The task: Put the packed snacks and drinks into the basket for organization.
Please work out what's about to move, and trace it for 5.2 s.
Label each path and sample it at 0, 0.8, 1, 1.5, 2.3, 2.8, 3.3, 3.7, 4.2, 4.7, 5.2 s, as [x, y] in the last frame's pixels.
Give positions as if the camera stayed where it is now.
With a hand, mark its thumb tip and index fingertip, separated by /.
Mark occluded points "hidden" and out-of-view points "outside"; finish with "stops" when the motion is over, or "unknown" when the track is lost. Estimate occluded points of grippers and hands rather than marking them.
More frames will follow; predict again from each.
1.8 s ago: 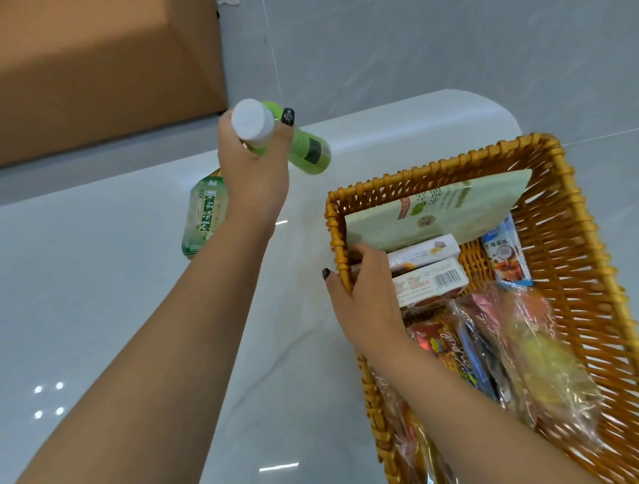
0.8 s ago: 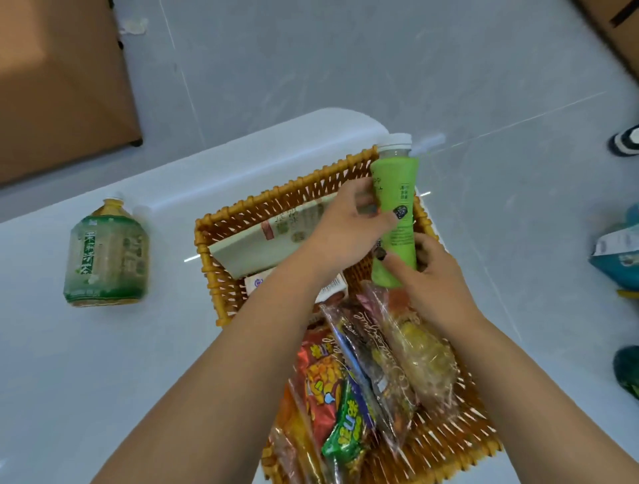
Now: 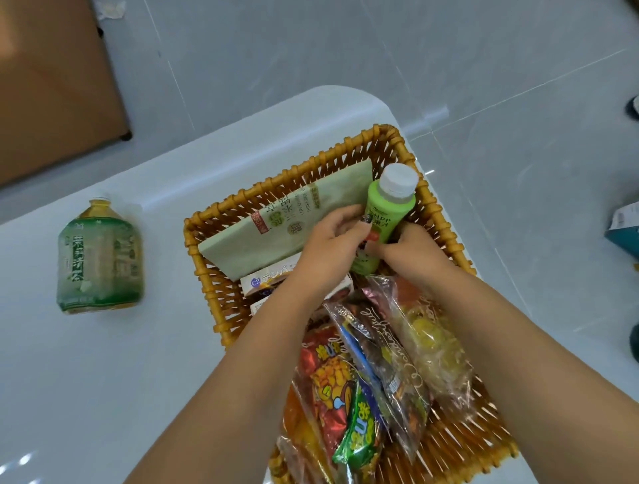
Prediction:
large green-label tea bottle: [100, 259] [100, 259] [100, 259] [97, 252] [94, 291] [88, 216] [177, 60] [266, 60] [321, 102] stops
wicker basket: [344, 314] [344, 314] [344, 314] [344, 314] [344, 314] [344, 314] [344, 314] [344, 314] [347, 283] [338, 286] [345, 295]
left hand: [365, 226]/[365, 208] [216, 273]/[191, 238] [143, 270]/[115, 235] [139, 250]/[45, 229] [128, 330]/[33, 285] [149, 275]/[25, 208] [238, 151]/[147, 96] [242, 170]/[215, 131] [242, 171]/[246, 156] [242, 173]/[238, 216] [202, 289]/[167, 271]
right hand: [364, 245]/[366, 234] [274, 191]/[303, 170] [180, 216]/[204, 148] [172, 251]/[183, 208] [144, 240]/[151, 222] [43, 216]/[108, 180] [161, 75]/[189, 8] [275, 85]/[257, 17] [334, 123]/[319, 69] [341, 122]/[313, 70] [404, 150]/[396, 150]

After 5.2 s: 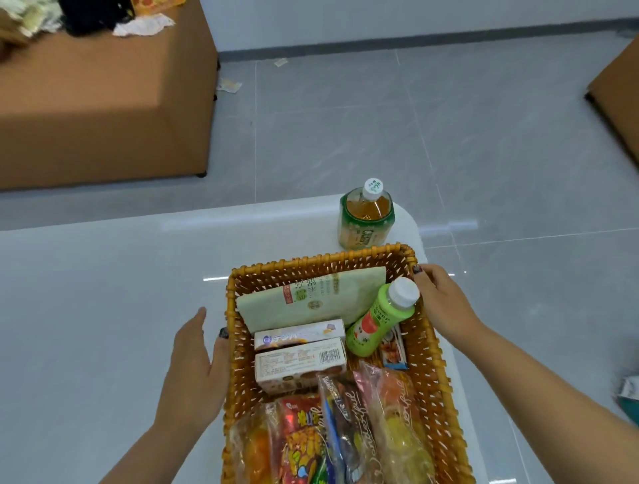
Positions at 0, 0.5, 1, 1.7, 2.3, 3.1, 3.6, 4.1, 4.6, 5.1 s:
wicker basket: [337, 374] [342, 406] [342, 398] [348, 400] stops
clear bag of orange and yellow snacks: [254, 449] [254, 449] [254, 449] [254, 449] [254, 449] [254, 449] [268, 437] [271, 444] [272, 447] [269, 436]
clear bag of red and green snack packets: [303, 444] [303, 444] [303, 444] [315, 432] [311, 469] [311, 469] [311, 469] [306, 438] [305, 467] [312, 465]
clear bag of blue and dark snack packets: [346, 429] [346, 429] [346, 429] [346, 429] [364, 423] [364, 463] outside outside outside [346, 474]
clear bag of pink and yellow jellies: [396, 424] [396, 424] [396, 424] [400, 421] [401, 411] [403, 434] outside stops
left hand: [229, 331]/[206, 305] [223, 416]/[240, 401] [233, 437]/[244, 406] [344, 482]/[325, 440] outside/[332, 414] outside/[337, 434] outside outside/[306, 483] outside/[254, 464] outside/[256, 455]
right hand: [416, 271]/[411, 266] [431, 405]/[429, 397] [436, 407]/[444, 390] [406, 460]/[408, 410] [400, 453]/[418, 395] [408, 476]/[418, 416] outside/[360, 463] [292, 458]/[321, 406] [296, 459]/[310, 429] outside/[371, 416]

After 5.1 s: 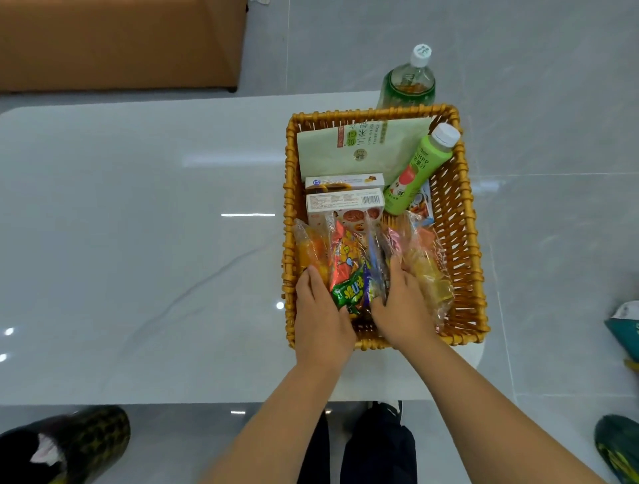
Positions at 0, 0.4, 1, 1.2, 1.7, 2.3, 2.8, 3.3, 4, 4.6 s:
clear bag of orange and yellow snacks: [312, 256] [312, 258] [314, 273] stops
clear bag of blue and dark snack packets: [379, 261] [389, 274] [398, 261] [394, 266] [396, 305] [376, 295] stops
clear bag of pink and yellow jellies: [427, 269] [427, 269] [426, 262] [420, 265] [428, 275] [428, 269] [423, 282] stops
left hand: [344, 300]/[304, 259] [349, 299]/[308, 260] [402, 292]/[374, 243] [402, 302]/[371, 249] [404, 232]/[394, 219] [411, 245]/[413, 250] [380, 148]/[382, 134] [349, 124]/[351, 123] [317, 143]/[321, 130] [326, 176]/[340, 164]
right hand: [374, 297]/[396, 250] [386, 282]/[394, 246] [417, 277]/[423, 242] [415, 292]/[422, 247] [432, 306]/[433, 284] [426, 314]/[430, 279] [452, 216]/[462, 196] [359, 208]/[351, 175] [367, 183]/[361, 163] [380, 182]/[372, 173]

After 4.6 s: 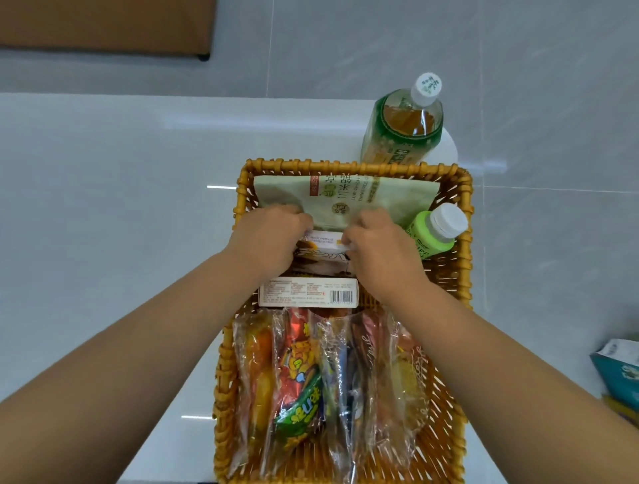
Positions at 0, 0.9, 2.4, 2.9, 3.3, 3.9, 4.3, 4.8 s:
light green apple juice bottle: [429, 234] [401, 254] [408, 230] [410, 260] [411, 296] stops
clear bag of blue and dark snack packets: [342, 384] [342, 384] [342, 384] [342, 384] [342, 384] [340, 370] [363, 368] [371, 362]
slim white and purple snack box: [323, 244] [320, 239] [311, 250] stops
white cookie box with barcode: [309, 292] [322, 277] [292, 273] [292, 273] [328, 283] [307, 301] stops
small blue snack packet: hidden hidden [409, 273] [414, 287] hidden hidden hidden hidden
left hand: [289, 238]/[310, 220] [287, 277]/[312, 243] [408, 254]/[402, 219] [406, 273]/[389, 261] [314, 267]/[315, 250] [325, 434]/[322, 441] [334, 429]/[339, 440] [353, 400]/[346, 416]
right hand: [358, 252]/[348, 240] [412, 246]/[452, 191] [430, 280]/[424, 244] [410, 301]/[419, 247] [410, 310]/[399, 278] [333, 332]/[342, 345] [366, 312]/[380, 325] [357, 312]/[380, 324]

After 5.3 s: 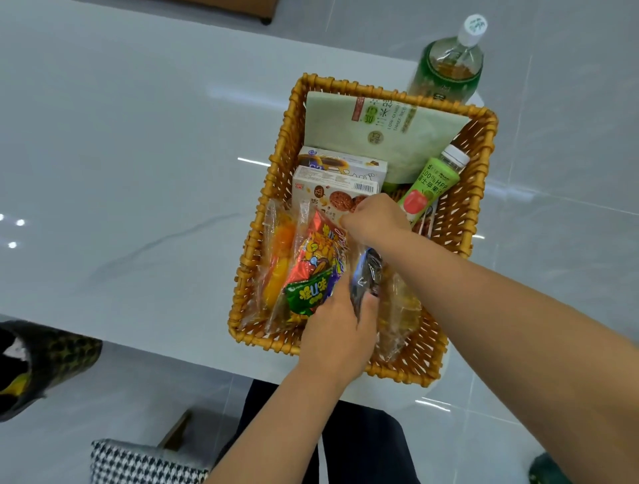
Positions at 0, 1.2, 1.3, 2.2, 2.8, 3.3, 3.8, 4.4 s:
large green-label tea bottle: [448, 68] [448, 68] [448, 68] [448, 68] [448, 68] [448, 68] [440, 78] [432, 87]
wicker basket: [365, 225] [365, 225] [365, 225] [367, 232] [365, 241] stops
clear bag of red and green snack packets: [315, 264] [315, 264] [317, 257] [318, 279] stops
clear bag of blue and dark snack packets: [365, 274] [356, 283] [358, 299] stops
clear bag of pink and yellow jellies: [400, 309] [388, 284] [392, 282] [398, 306] stops
left hand: [368, 291]/[350, 262] [352, 309]/[345, 310] [318, 282]/[320, 273] [271, 254]/[248, 212] [267, 267]/[250, 245] [290, 188]/[273, 164] [291, 126]/[289, 141] [293, 127]/[292, 139]
right hand: [343, 214]/[358, 226] [370, 307]/[400, 262] [366, 291]/[400, 259] [408, 282]/[457, 246] [439, 302]/[453, 281] [446, 214]/[488, 193] [455, 25]/outside [460, 65]/[464, 48]

